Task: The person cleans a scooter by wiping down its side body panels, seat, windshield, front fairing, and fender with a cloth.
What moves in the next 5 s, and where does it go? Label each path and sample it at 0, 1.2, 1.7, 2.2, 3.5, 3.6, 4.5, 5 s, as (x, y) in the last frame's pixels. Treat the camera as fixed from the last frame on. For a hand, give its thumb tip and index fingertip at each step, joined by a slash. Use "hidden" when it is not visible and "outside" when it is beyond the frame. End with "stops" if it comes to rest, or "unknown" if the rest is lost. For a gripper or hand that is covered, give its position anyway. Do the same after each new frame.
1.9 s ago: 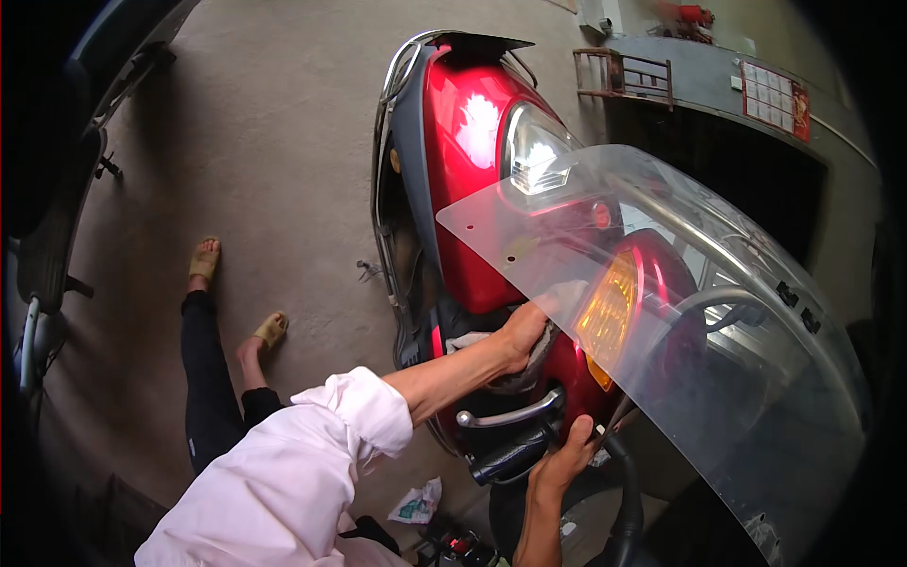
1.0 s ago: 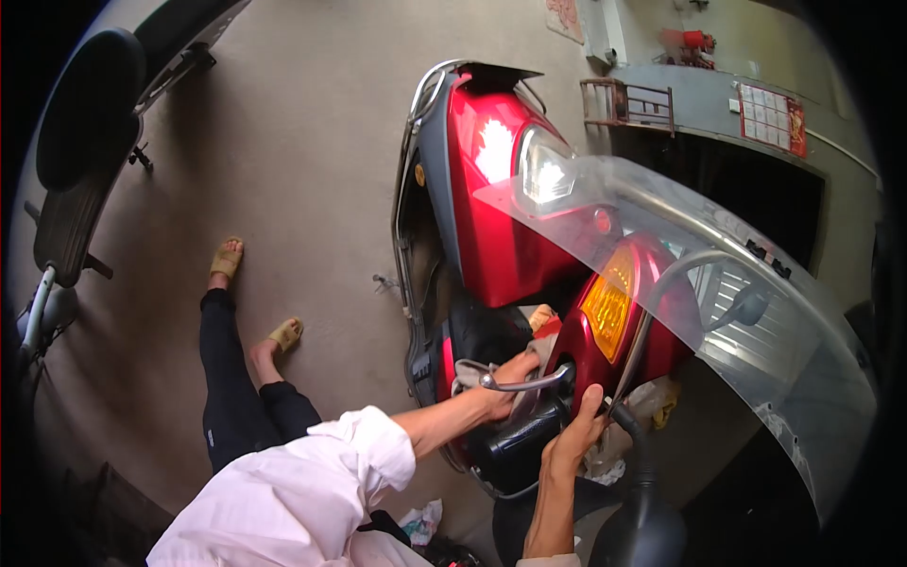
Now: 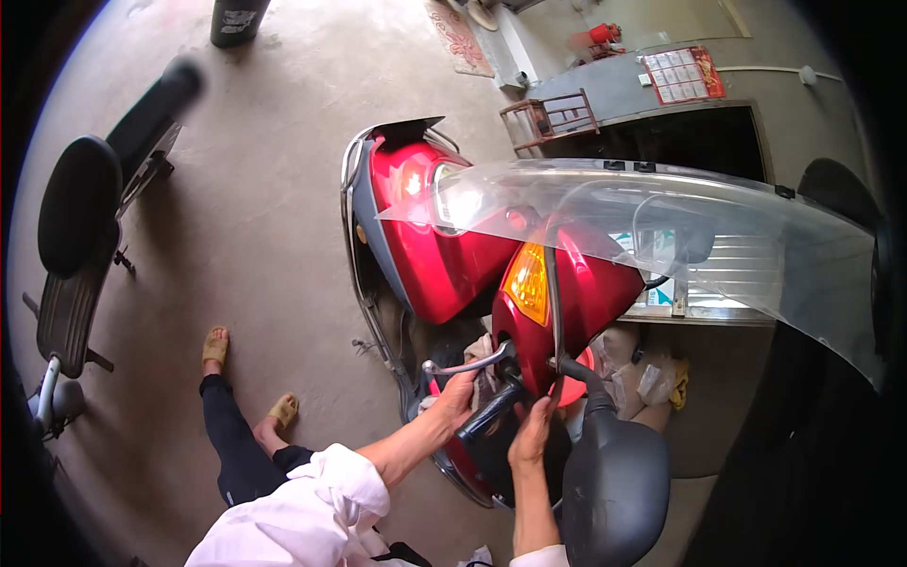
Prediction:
grey cleaning cloth: (473, 369) (548, 418) (597, 330) (610, 364) (517, 422) (510, 429) (407, 359) (417, 321)
left hand: (488, 357)/(505, 356) (409, 428)/(419, 422) (461, 443)/(468, 416) (424, 426)/(430, 415) (186, 380)/(188, 374) (177, 374)/(179, 369) (139, 178)/(145, 182) (155, 92)/(154, 99)
right hand: (551, 398)/(558, 375) (588, 411)/(590, 393) (582, 343)/(602, 312) (584, 365)/(604, 341) (519, 400)/(521, 382) (499, 408)/(498, 392) (450, 367)/(443, 350) (450, 333)/(445, 340)

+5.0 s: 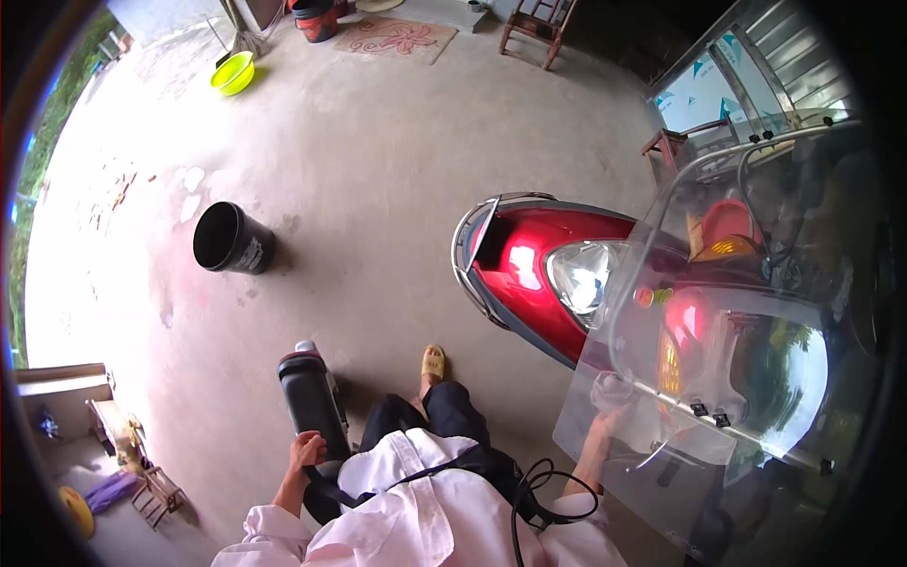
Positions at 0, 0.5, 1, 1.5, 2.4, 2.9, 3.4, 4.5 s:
grey cleaning cloth: (609, 393) (542, 361) (481, 269) (486, 266) (471, 278) (502, 215) (458, 266) (472, 245)
left hand: (318, 437)/(319, 433) (289, 326)/(290, 324) (252, 264)/(254, 268) (260, 205)/(262, 211) (360, 101)/(359, 106) (439, 71)/(440, 76) (457, 64)/(458, 69) (562, 83)/(563, 88)
right hand: (635, 395)/(635, 386) (561, 363)/(565, 361) (497, 247)/(493, 248) (492, 258)/(490, 260) (485, 255)/(487, 257) (507, 195)/(507, 203) (480, 270)/(488, 281) (478, 252)/(474, 256)

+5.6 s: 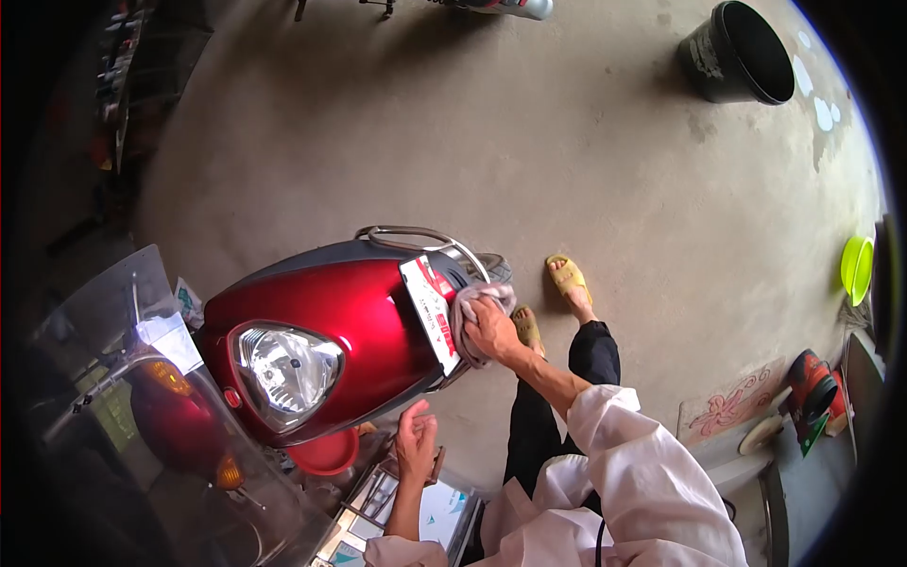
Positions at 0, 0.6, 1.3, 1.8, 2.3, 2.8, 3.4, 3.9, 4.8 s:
grey cleaning cloth: (478, 315) (486, 332) (492, 343) (468, 275) (475, 377) (476, 361) (524, 327) (489, 380) (479, 307)
left hand: (434, 422)/(423, 402) (428, 375)/(416, 353) (404, 403)/(400, 385) (407, 406)/(402, 389) (417, 415)/(410, 398) (430, 367)/(403, 337) (435, 322)/(410, 300) (476, 329)/(476, 312) (453, 261)/(457, 255)
right hand: (469, 323)/(466, 306) (471, 343)/(474, 327) (485, 343)/(492, 332) (469, 310)/(474, 298) (465, 390)/(468, 374) (451, 389)/(458, 370) (522, 336)/(515, 321) (493, 383)/(479, 368) (471, 334)/(468, 308)

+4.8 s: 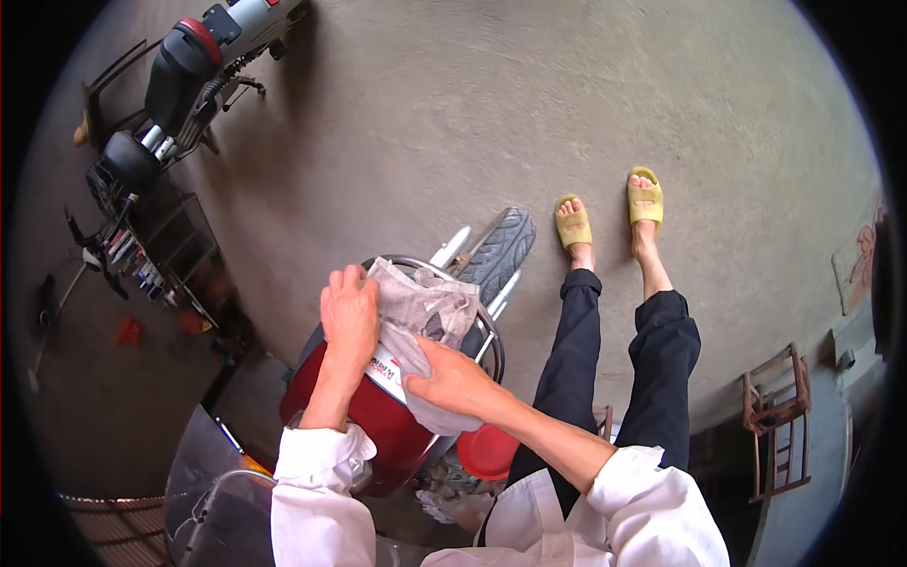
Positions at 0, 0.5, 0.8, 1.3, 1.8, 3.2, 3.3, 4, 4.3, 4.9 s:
grey cleaning cloth: (428, 329) (439, 320) (445, 325) (452, 334) (470, 359) (480, 368) (483, 368) (472, 349) (437, 311) (442, 310)
left hand: (366, 298)/(369, 288) (444, 320)/(415, 286) (446, 297)/(413, 280) (445, 307)/(427, 274) (471, 357)/(466, 308) (483, 360)/(474, 332) (483, 357)/(474, 330) (461, 353)/(453, 318) (432, 306)/(394, 276) (439, 302)/(386, 278)
right hand: (410, 378)/(417, 336) (419, 383)/(443, 354) (434, 355)/(457, 310) (449, 365)/(466, 325) (458, 413)/(469, 371) (472, 400)/(484, 359) (477, 395)/(489, 354) (475, 406)/(471, 365) (442, 367)/(438, 324) (454, 347)/(452, 307)

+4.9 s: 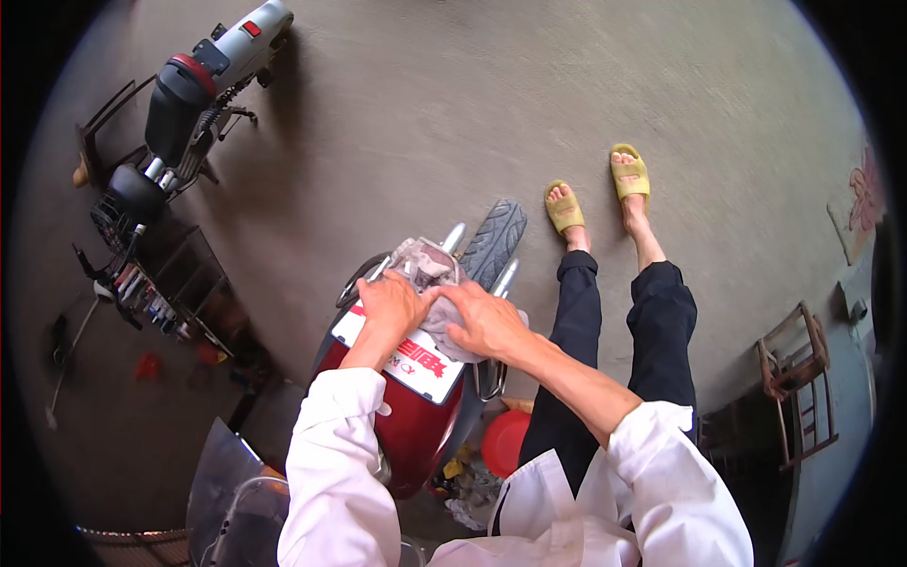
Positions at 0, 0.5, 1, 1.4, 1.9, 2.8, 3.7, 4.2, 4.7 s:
grey cleaning cloth: (439, 295) (478, 325) (453, 313) (420, 296) (403, 286) (393, 264) (375, 276) (367, 281) (388, 273)
left hand: (436, 289)/(385, 273) (467, 348)/(459, 318) (447, 332)/(425, 306) (347, 352)/(337, 336) (349, 345)/(340, 328) (332, 313)/(334, 294) (331, 279)/(332, 273) (340, 289)/(355, 292) (364, 264)/(386, 270)
right hand: (452, 327)/(447, 289) (487, 372)/(492, 349) (487, 345)/(469, 301) (425, 328)/(398, 307) (394, 293)/(375, 273) (392, 297)/(379, 281) (396, 307)/(370, 278) (381, 304)/(363, 266) (405, 303)/(395, 265)

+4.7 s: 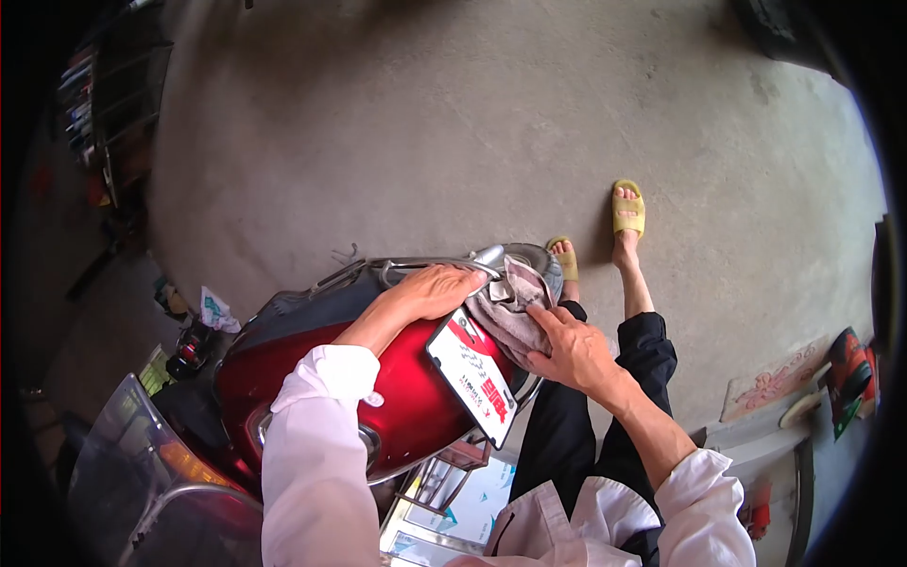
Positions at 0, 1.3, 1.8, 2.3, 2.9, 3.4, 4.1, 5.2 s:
grey cleaning cloth: (510, 305) (504, 298) (502, 308) (503, 305) (495, 307) (475, 293) (503, 319) (443, 169)
left hand: (482, 276)/(474, 282) (441, 291)/(440, 285) (427, 326)/(445, 302) (442, 324)/(451, 301) (434, 339)/(441, 315) (400, 343)/(395, 304) (417, 300)/(415, 300) (401, 204)/(397, 182)
right hand: (536, 355)/(537, 309) (514, 356)/(504, 316) (537, 371)/(522, 344) (534, 363)/(522, 323) (536, 366)/(524, 333) (492, 345)/(479, 300) (556, 365)/(560, 350) (448, 220)/(435, 187)

